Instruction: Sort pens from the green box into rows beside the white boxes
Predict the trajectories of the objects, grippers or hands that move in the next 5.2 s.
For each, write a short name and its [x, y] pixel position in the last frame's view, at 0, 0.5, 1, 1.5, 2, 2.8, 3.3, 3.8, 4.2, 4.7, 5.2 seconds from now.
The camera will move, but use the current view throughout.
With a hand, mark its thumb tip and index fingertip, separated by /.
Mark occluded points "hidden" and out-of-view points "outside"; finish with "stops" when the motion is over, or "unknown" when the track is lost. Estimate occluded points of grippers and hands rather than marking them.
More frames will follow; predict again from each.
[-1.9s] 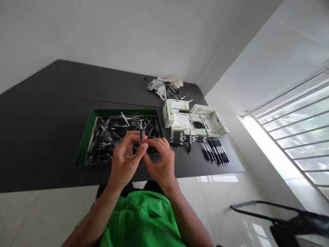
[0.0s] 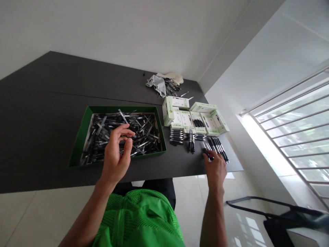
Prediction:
clear pen barrel with black grip: [207, 152] [177, 140] [95, 136] [97, 135] [99, 136] [101, 136] [102, 136] [112, 130] [111, 136] [118, 137] [151, 144]
black pen insert with pale tip: hidden hidden hidden hidden hidden hidden [143, 116] [118, 108] [112, 127] [109, 126] [148, 132]
left hand: [132, 138]/[130, 126] [135, 146]/[140, 134] [108, 140]/[112, 134] [111, 135]/[115, 130] [112, 135]/[116, 131] [113, 135]/[117, 131] [114, 136]/[117, 131] [117, 137]/[121, 132] [116, 138]/[117, 132] [127, 143]/[128, 135] [157, 151]/[159, 145]
right hand: [206, 153]/[207, 151] [179, 149]/[177, 146] [141, 132]/[136, 133] [142, 130]/[139, 133] [138, 132]/[141, 135] [139, 133]/[143, 136] [144, 118]/[141, 118] [108, 119]/[114, 120] [114, 130]/[112, 122] [130, 145]/[126, 137] [155, 155]/[154, 153]

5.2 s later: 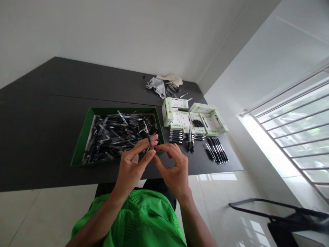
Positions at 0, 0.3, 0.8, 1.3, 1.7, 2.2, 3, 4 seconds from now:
clear pen barrel with black grip: [150, 143] [175, 142] [197, 146] stops
black pen insert with pale tip: [147, 132] [175, 137] [197, 138] [194, 136] stops
clear pen barrel with black grip: [209, 154] [209, 154] [209, 154] [209, 154] [209, 154] [210, 151] [104, 137] [97, 129]
left hand: [155, 149]/[158, 143] [159, 151]/[153, 130] [134, 139]/[131, 126] [132, 139]/[130, 127] [131, 139]/[129, 127] [130, 139]/[127, 128] [109, 140]/[114, 139] [105, 134]/[108, 133]
right hand: [154, 153]/[153, 151] [176, 149]/[175, 146] [197, 146]/[197, 146] [196, 145]/[195, 144] [210, 150]/[210, 148] [209, 149]/[209, 149] [131, 134]/[130, 132] [128, 150]/[130, 148]

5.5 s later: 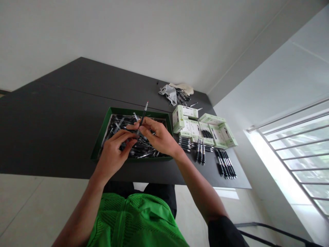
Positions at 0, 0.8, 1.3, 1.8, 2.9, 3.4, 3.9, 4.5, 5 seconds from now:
clear pen barrel with black grip: [138, 132] [137, 136] [202, 146] [210, 155] [207, 158] stops
black pen insert with pale tip: [144, 114] [131, 125] [203, 137] [210, 146] [205, 148] stops
clear pen barrel with black grip: [220, 168] [220, 168] hidden hidden [222, 167] [147, 141] [120, 129] stops
left hand: [136, 140]/[138, 138] [140, 142]/[140, 142] [147, 139]/[146, 127] [146, 138]/[144, 127] [145, 139]/[144, 126] [147, 146]/[152, 138] [124, 132]/[127, 131] stops
right hand: [139, 127]/[132, 129] [139, 147]/[140, 137] [200, 150]/[199, 147] [210, 156]/[210, 155] [223, 168]/[222, 167] [148, 151]/[145, 147] [152, 137]/[148, 135] [145, 142]/[146, 146] [140, 144]/[141, 147]

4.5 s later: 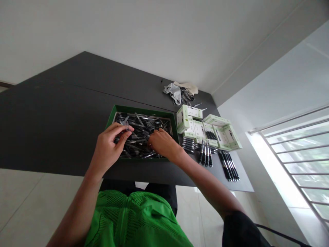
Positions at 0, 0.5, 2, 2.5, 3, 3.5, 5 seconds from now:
clear pen barrel with black grip: [127, 128] [127, 129] [132, 130] [140, 130] [137, 133] [143, 137] [221, 158]
black pen insert with pale tip: hidden hidden [166, 109] [154, 109] [137, 123] [134, 128] [220, 149]
left hand: [131, 132]/[133, 131] [131, 132]/[133, 131] [135, 133]/[136, 134] [139, 137]/[141, 136] [138, 137]/[139, 137] [140, 140]/[137, 134] [133, 138]/[133, 150]
right hand: [149, 142]/[150, 145] [144, 144]/[145, 146] [161, 121]/[160, 122] [145, 118]/[138, 121] [141, 129]/[133, 121] [141, 142]/[137, 134] [220, 161]/[220, 157]

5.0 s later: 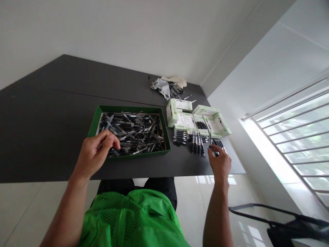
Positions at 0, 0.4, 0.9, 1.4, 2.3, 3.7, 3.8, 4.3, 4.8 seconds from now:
black pen: [196, 143] [196, 143] [196, 143] [196, 143] hidden [109, 117] [115, 119] [133, 139] [184, 132]
black pen: [193, 142] [193, 142] [193, 142] [193, 139] [190, 135] [101, 116] [107, 118] [126, 133] [132, 126]
left hand: [115, 135]/[117, 147] [120, 138]/[117, 150] [109, 136]/[107, 156] [111, 137]/[108, 156] [123, 145]/[122, 163] [113, 127]/[118, 125] [117, 128]/[122, 128] [134, 142]/[138, 144] [138, 138]/[145, 133]
right hand: [210, 149]/[210, 145] [206, 148]/[206, 146] [193, 146]/[196, 144] [194, 146]/[195, 145] [191, 146]/[191, 144] [166, 129]/[160, 130] [170, 128]/[164, 127] [135, 151]/[135, 142] [181, 142]/[181, 140]

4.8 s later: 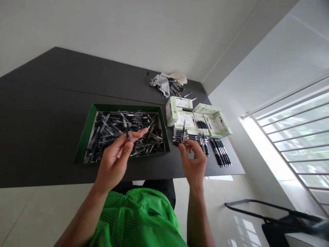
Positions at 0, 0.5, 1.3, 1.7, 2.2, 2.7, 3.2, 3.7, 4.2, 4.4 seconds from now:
black pen: [184, 133] [195, 142] hidden hidden [192, 143] stops
black pen: [126, 131] [103, 122] [98, 120] [83, 117] [73, 117] [77, 115] [74, 116] [71, 117] [74, 117] [74, 117]
left hand: [134, 142]/[142, 136] [115, 134]/[118, 130] [108, 129]/[112, 130] [95, 127]/[101, 126] [87, 128]/[93, 127] [88, 125]/[94, 126] [84, 125]/[91, 127] stops
right hand: [181, 144]/[180, 142] [194, 146]/[196, 145] [160, 135]/[156, 135] [137, 126]/[132, 123] [137, 133]/[131, 139] [133, 131]/[128, 132] [129, 137]/[126, 136] [128, 130]/[125, 132] [129, 128]/[130, 130] [130, 128]/[130, 130]

